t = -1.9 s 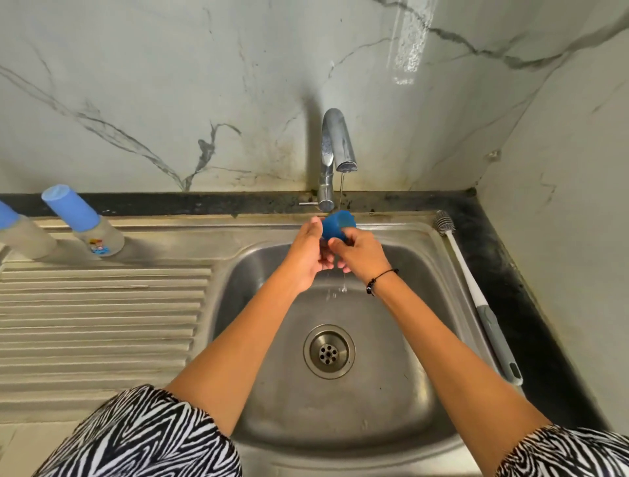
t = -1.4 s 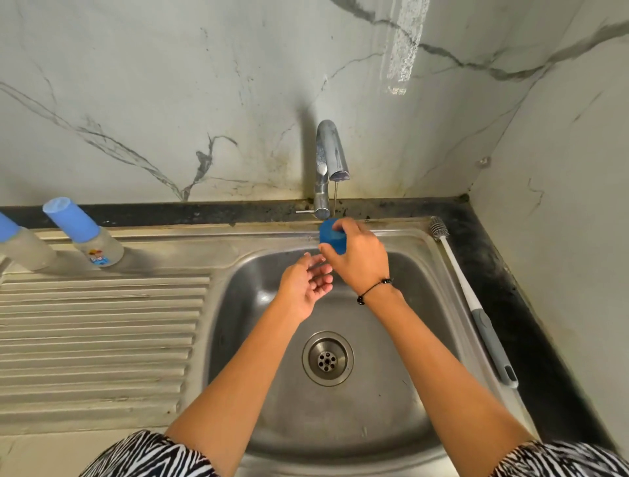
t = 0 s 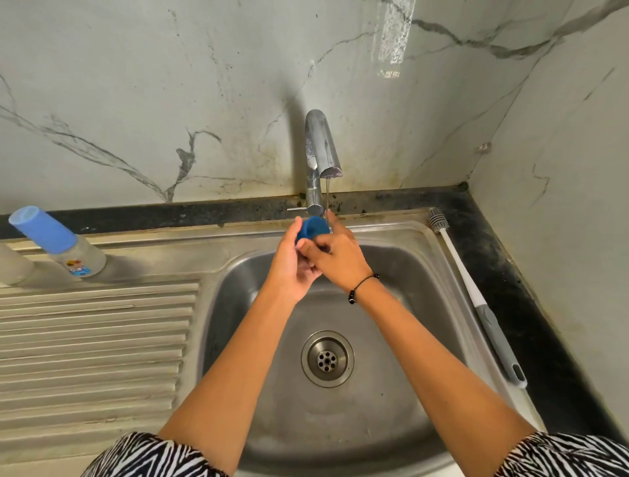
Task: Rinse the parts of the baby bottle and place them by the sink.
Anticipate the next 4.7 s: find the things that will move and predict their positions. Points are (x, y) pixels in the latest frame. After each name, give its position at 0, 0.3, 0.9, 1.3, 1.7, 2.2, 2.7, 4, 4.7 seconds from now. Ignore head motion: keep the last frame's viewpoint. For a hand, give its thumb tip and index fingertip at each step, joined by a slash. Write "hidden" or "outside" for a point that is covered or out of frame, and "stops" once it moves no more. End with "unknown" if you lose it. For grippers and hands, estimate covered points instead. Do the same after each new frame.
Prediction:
dark blue dome cap: (313, 231) (308, 242) (319, 234) (323, 236) (323, 240) (319, 232) (319, 230) (318, 239) (276, 268)
left hand: (303, 219)/(323, 226) (301, 225)/(314, 245) (299, 226)/(324, 236) (312, 250)/(322, 247) (308, 240)/(314, 246) (307, 239)/(317, 238) (308, 248)/(319, 246) (299, 238)/(312, 241) (277, 269)/(263, 248)
right hand: (298, 241)/(306, 259) (294, 254)/(302, 261) (311, 246)/(321, 245) (311, 250)/(323, 214) (337, 224)/(302, 247) (324, 216)/(316, 232) (306, 228)/(325, 218) (310, 241)/(326, 229) (296, 288)/(308, 257)

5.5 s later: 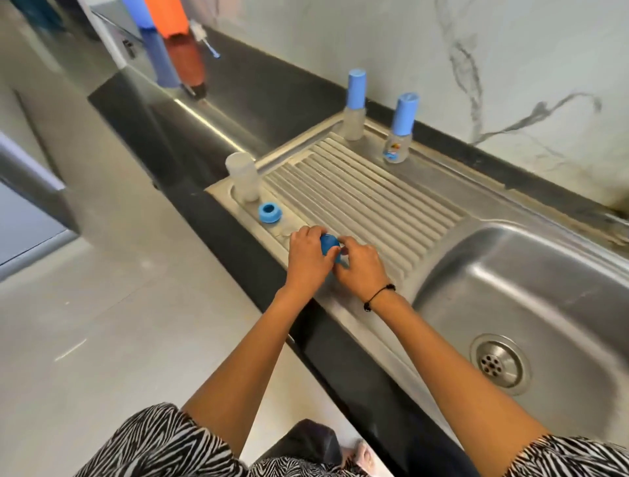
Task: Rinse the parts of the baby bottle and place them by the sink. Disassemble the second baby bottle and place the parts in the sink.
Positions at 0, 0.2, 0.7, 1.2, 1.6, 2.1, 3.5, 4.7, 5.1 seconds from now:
dark blue dome cap: (330, 247) (315, 242) (307, 245) stops
clear baby bottle body with cartoon print: (397, 148) (397, 148) (397, 148) (397, 148) (397, 148) (397, 148) (397, 148) (489, 229) (589, 351)
light blue tall bottle cap: (406, 110) (406, 110) (406, 110) (406, 110) (406, 110) (406, 110) (406, 110) (533, 197) outside
light blue screw collar ring: (402, 129) (402, 129) (402, 129) (402, 129) (402, 129) (402, 129) (402, 129) (502, 214) outside
chrome tap lever: (615, 220) (615, 220) (615, 220) (615, 220) (615, 220) (615, 217) outside stops
left hand: (336, 247)/(325, 233) (318, 240)/(307, 224) (349, 240)/(341, 222) (545, 280)/(542, 272) (609, 277)/(614, 278) (577, 276)/(585, 279) (423, 159)/(424, 152) (508, 240)/(497, 204) outside
right hand: (334, 260)/(338, 238) (319, 253)/(321, 236) (354, 245)/(361, 223) (585, 311)/(575, 287) outside (628, 227)/(603, 219) (432, 151)/(443, 139) (527, 185)/(548, 174) outside

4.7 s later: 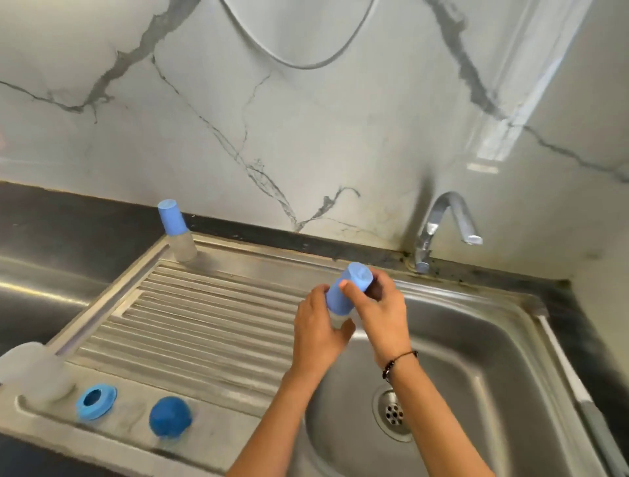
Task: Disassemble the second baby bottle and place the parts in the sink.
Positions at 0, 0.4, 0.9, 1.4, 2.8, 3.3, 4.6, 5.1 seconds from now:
clear baby bottle body with cartoon print: (337, 315) (444, 406) (440, 433) (433, 405) hidden hidden hidden (387, 451)
light blue tall bottle cap: (352, 284) (491, 344) (518, 344) (469, 351) (437, 390) (437, 392) (443, 380) (451, 385)
light blue screw collar ring: (339, 303) (471, 366) (497, 365) (457, 366) (427, 406) (426, 406) hidden (411, 373)
left hand: (353, 321)/(332, 292) (483, 417)/(481, 395) (482, 412)/(532, 448) (466, 405)/(455, 379) (363, 443)/(363, 415) (368, 439)/(368, 404) (411, 345)/(418, 370) (402, 350)/(413, 375)
right hand: (342, 283)/(351, 270) (511, 331)/(466, 326) (528, 333)/(491, 313) (482, 336)/(456, 337) (443, 374)/(428, 381) (444, 376)/(428, 382) (452, 360)/(447, 377) (450, 395)/(455, 377)

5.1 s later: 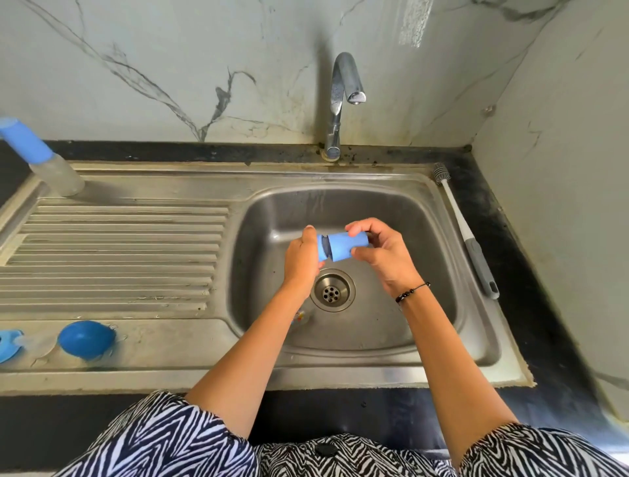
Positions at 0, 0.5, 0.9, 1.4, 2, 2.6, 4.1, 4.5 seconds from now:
light blue tall bottle cap: (349, 245) (377, 281) (361, 256) (365, 264) (365, 265) hidden hidden hidden
light blue screw collar ring: (321, 248) (316, 255) (311, 255) (316, 259) (319, 263) (317, 252) stops
clear silicone nipple: hidden (329, 250) (323, 249) (327, 254) (329, 257) (321, 262) hidden hidden
left hand: (309, 229)/(320, 247) (308, 240)/(319, 256) (304, 240)/(318, 254) (310, 245)/(320, 261) (310, 249)/(321, 265) (313, 232)/(323, 254) (317, 267)/(317, 264) (320, 260)/(324, 256)
right hand: (349, 254)/(350, 237) (382, 278)/(384, 268) (364, 258)/(372, 255) (374, 268)/(375, 252) (372, 269)/(377, 252) (329, 270)/(328, 253) (307, 280)/(321, 260) (319, 268)/(320, 257)

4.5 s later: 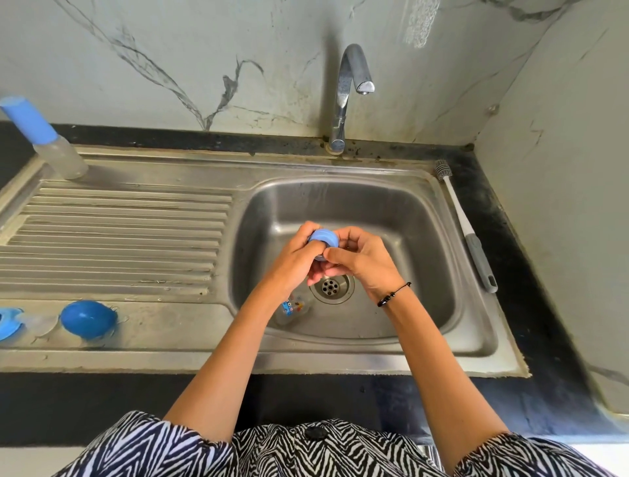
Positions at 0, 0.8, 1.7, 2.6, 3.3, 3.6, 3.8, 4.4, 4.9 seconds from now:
light blue screw collar ring: (324, 241) (330, 246) (330, 239) (336, 258) (346, 299) (348, 304) (350, 310) (348, 315) (344, 318)
left hand: (323, 247)/(328, 243) (327, 249)/(338, 247) (328, 240)/(332, 227) (345, 256)/(338, 239) (349, 301)/(342, 297) (348, 313)/(340, 288) (343, 316)/(346, 296) (342, 314)/(343, 299) (319, 296)/(321, 278)
right hand: (322, 255)/(324, 244) (328, 249)/(329, 247) (334, 247)/(334, 239) (344, 267)/(342, 244) (373, 296)/(371, 303) (374, 295)/(371, 300) (374, 299)/(375, 302) (371, 296)/(371, 299) (367, 290)/(362, 296)

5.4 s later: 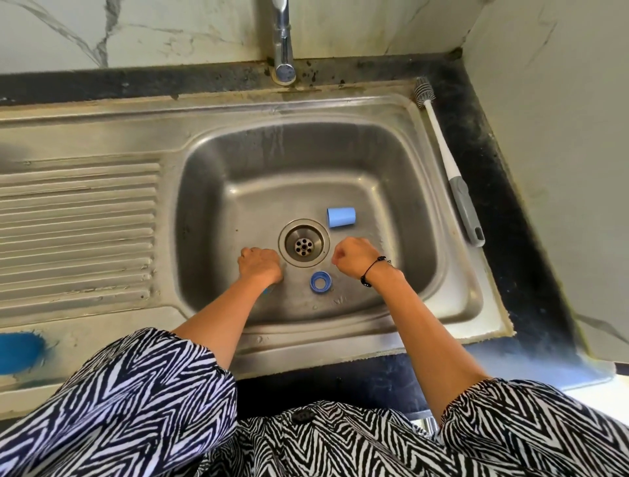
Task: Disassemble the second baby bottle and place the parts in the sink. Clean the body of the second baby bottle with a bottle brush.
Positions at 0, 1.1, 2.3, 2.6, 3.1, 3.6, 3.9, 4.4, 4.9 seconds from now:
clear baby bottle body with cartoon print: (263, 274) (341, 207) (143, 199) (149, 197) (153, 194) (126, 198) (141, 191) (107, 185) (152, 169)
white and grey bottle brush: (451, 165) (436, 173) (318, 233) (304, 243) (282, 232) (276, 244) (281, 241) (274, 235) (293, 227)
left hand: (278, 275)/(267, 262) (346, 200)/(344, 189) (105, 175)/(111, 164) (123, 172)/(128, 168) (127, 165)/(124, 164) (107, 173)/(148, 161) (125, 145)/(151, 152) (74, 145)/(113, 140) (115, 162)/(133, 146)
right hand: (342, 256)/(336, 262) (445, 190)/(447, 186) (334, 252)/(310, 255) (309, 256)/(297, 273) (278, 241)/(299, 257) (270, 251)/(300, 281) (276, 252)/(302, 277) (268, 247)/(298, 272) (286, 242)/(310, 239)

